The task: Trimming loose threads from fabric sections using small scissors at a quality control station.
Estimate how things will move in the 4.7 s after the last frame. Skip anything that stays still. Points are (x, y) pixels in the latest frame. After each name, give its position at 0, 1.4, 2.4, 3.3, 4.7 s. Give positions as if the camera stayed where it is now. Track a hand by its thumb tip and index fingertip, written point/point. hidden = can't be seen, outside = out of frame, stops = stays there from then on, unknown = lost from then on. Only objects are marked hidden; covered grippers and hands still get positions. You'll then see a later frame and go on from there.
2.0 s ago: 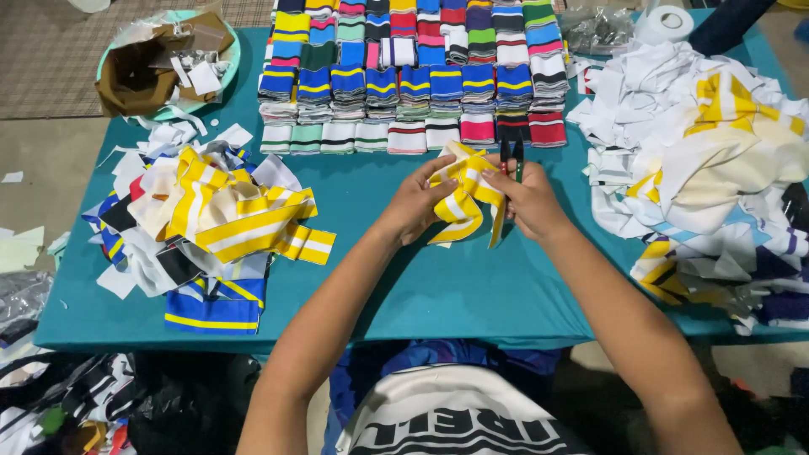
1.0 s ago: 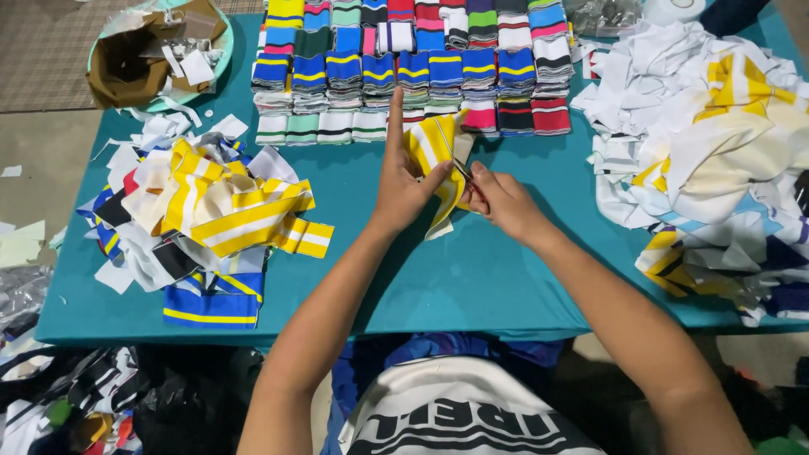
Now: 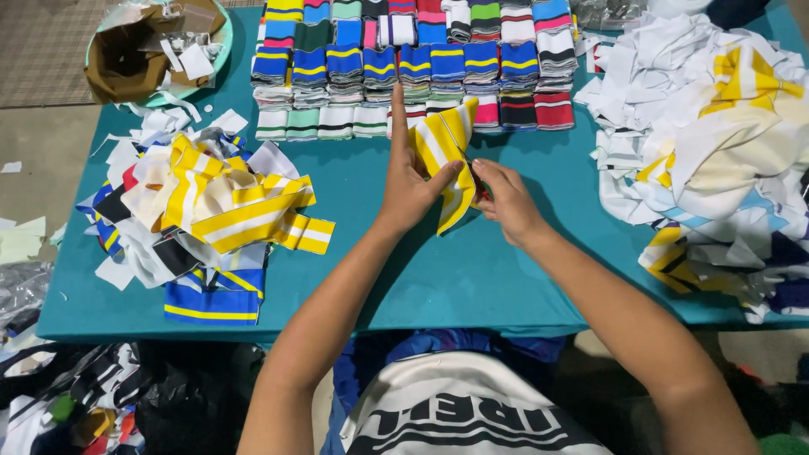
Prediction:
yellow and white striped fabric piece: (447, 159) (449, 160) (453, 162) (457, 167) (462, 170)
left hand: (462, 160)/(398, 90) (466, 165)/(404, 89) (471, 173)/(416, 91) (477, 177)/(424, 93) (479, 190)/(439, 99)
right hand: (473, 162)/(473, 188) (475, 162)/(468, 182) (479, 159)/(466, 171) (483, 157)/(468, 165) (484, 155)/(476, 179)

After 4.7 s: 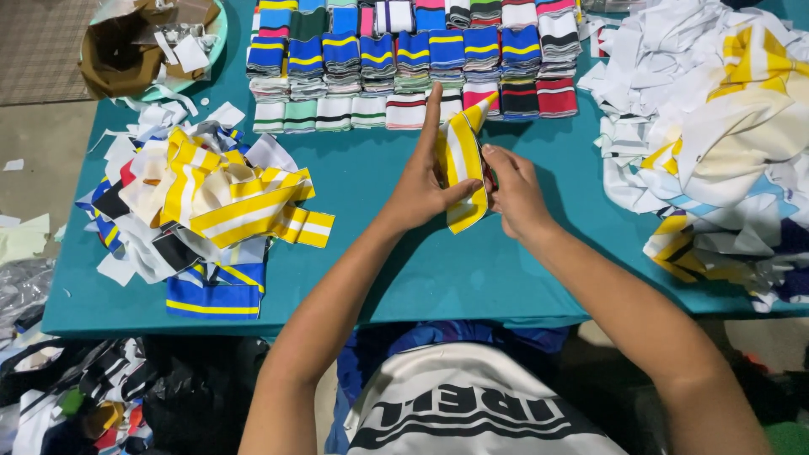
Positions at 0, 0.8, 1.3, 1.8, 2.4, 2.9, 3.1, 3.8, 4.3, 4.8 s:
small thread snips: (488, 172) (490, 162) (502, 134) (517, 127) (527, 113) (534, 119) (501, 140) (472, 160) stops
left hand: (480, 181)/(438, 88) (485, 195)/(446, 87) (446, 139)/(441, 94) (453, 147)/(450, 118) (453, 149)/(452, 97) (464, 156)/(445, 100) (455, 145)/(427, 89) (462, 154)/(422, 80) (462, 155)/(424, 87) (467, 161)/(426, 88)
right hand: (485, 145)/(477, 170) (491, 142)/(480, 170) (475, 145)/(485, 159) (495, 148)/(510, 145) (490, 126)/(503, 132) (495, 127)/(503, 119) (511, 119)/(478, 145) (473, 137)/(481, 178) (472, 149)/(464, 169) (475, 148)/(463, 166)

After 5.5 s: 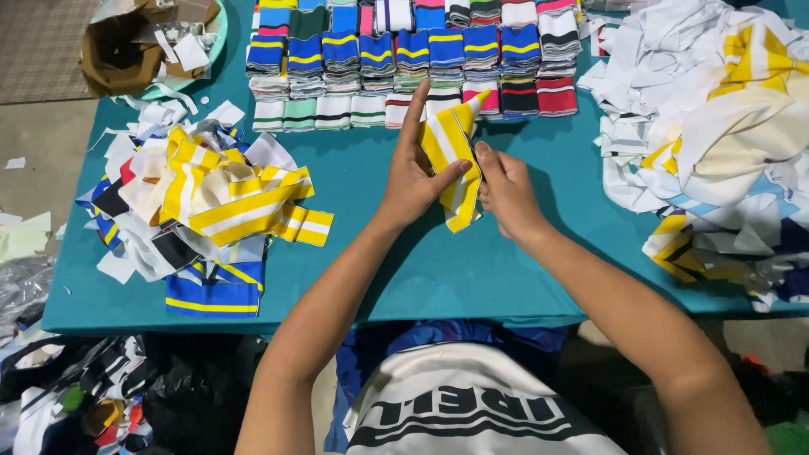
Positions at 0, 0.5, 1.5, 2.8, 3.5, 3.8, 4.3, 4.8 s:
yellow and white striped fabric piece: (453, 154) (458, 153) (456, 152) (461, 154) (447, 165) (451, 158) (464, 162) (477, 183)
small thread snips: (478, 161) (479, 159) (481, 162) (487, 165) (471, 158) (504, 141) (501, 149) (525, 137)
left hand: (467, 160)/(426, 86) (475, 169)/(431, 85) (475, 170)/(434, 87) (483, 185)/(446, 88) (438, 133)/(423, 94) (453, 152)/(431, 81) (455, 142)/(443, 96) (440, 132)/(454, 161)
right hand: (476, 149)/(465, 167) (478, 147)/(465, 155) (479, 148)/(468, 164) (484, 134)/(484, 176) (465, 146)/(468, 176) (469, 146)/(477, 143) (470, 174)/(471, 166) (495, 160)/(490, 157)

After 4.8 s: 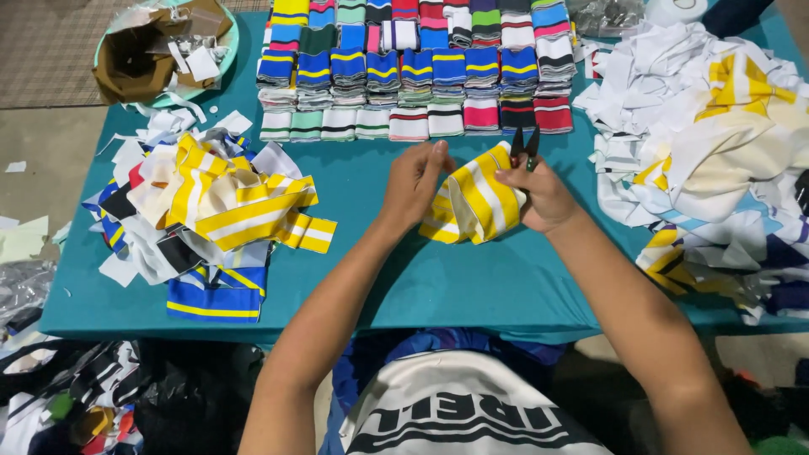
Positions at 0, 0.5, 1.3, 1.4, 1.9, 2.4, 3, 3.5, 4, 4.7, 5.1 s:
yellow and white striped fabric piece: (478, 195) (478, 193) (468, 187) (468, 186) (466, 182) (465, 185) (466, 185) (462, 174) (467, 177) (467, 172) (456, 171)
small thread snips: (523, 152) (500, 152) (495, 164) (495, 163) (505, 152) (505, 151) (503, 148) (520, 142) (538, 131) (549, 129) (509, 151)
left hand: (444, 144)/(456, 173) (472, 166)/(467, 197) (466, 159)/(459, 177) (467, 157)/(460, 165) (468, 151)/(455, 146) (472, 166)/(463, 164) (465, 156)/(460, 159) (448, 147)/(445, 153) (447, 153)/(443, 114) (431, 144)/(449, 121) (447, 152)/(440, 112)
right hand: (495, 173)/(490, 170) (464, 162)/(477, 169) (464, 172)/(478, 185) (462, 165)/(488, 191) (471, 161)/(483, 163) (477, 162)/(483, 161) (474, 161)/(476, 168) (496, 149)/(499, 157) (503, 140)/(509, 137) (513, 131)/(522, 129) (505, 147)/(489, 150)

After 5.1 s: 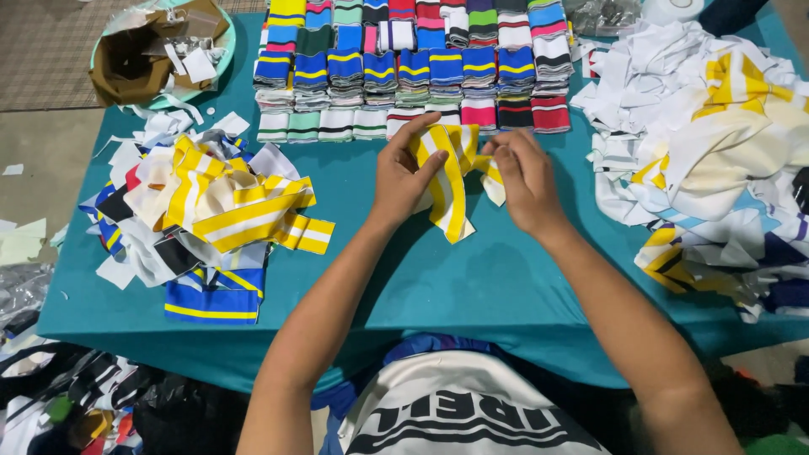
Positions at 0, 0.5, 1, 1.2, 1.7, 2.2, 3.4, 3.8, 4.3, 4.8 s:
small thread snips: (506, 152) (475, 173) (474, 171) (474, 171) (476, 171) (477, 170) (482, 173) stops
left hand: (444, 152)/(436, 113) (462, 172)/(449, 110) (466, 174)/(446, 111) (466, 175)/(443, 110) (472, 178)/(447, 109) (474, 179)/(446, 107) (477, 192)/(456, 109) (478, 195)/(459, 111) (479, 200)/(461, 113) (477, 204)/(463, 113)
right hand: (502, 147)/(486, 150) (479, 150)/(474, 185) (478, 152)/(472, 184) (478, 150)/(472, 184) (479, 150)/(467, 178) (482, 152)/(464, 169) (483, 146)/(476, 179) stops

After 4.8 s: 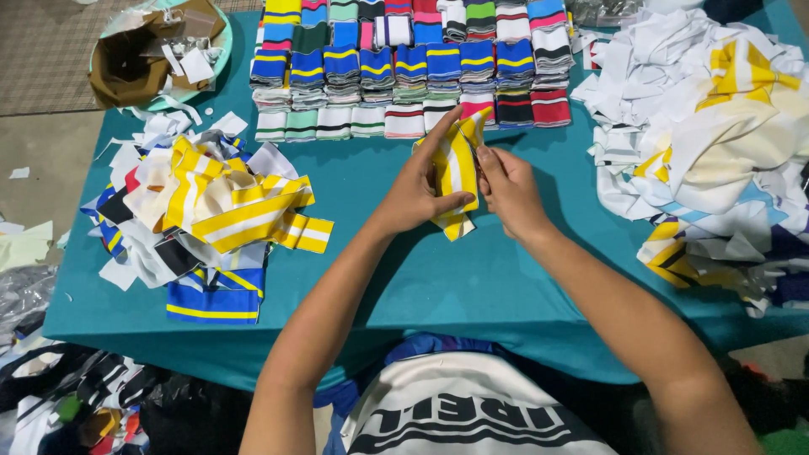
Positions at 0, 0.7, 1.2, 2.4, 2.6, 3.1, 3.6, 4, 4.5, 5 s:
yellow and white striped fabric piece: (458, 171) (450, 175) (455, 178) (451, 174) (456, 184) (469, 179) (473, 182) (468, 177) stops
small thread snips: (482, 172) (505, 145) (494, 152) (482, 181) (493, 175) (497, 162) (496, 161) (500, 151) (514, 142) (515, 137)
left hand: (476, 201)/(460, 110) (432, 141)/(439, 111) (452, 153)/(455, 113) (423, 127)/(430, 115) (425, 149)/(431, 157) (452, 159)/(452, 182) (452, 154)/(447, 174) (443, 140)/(435, 164) (442, 160)/(425, 98) (446, 152)/(445, 122)
right hand: (480, 143)/(477, 178) (477, 144)/(484, 150) (466, 161)/(477, 172) (465, 215)/(458, 197) (470, 214)/(465, 195) (462, 200)/(477, 195) (464, 198)/(486, 187) (471, 183)/(471, 171) (481, 160)/(479, 152) (482, 150)/(486, 140)

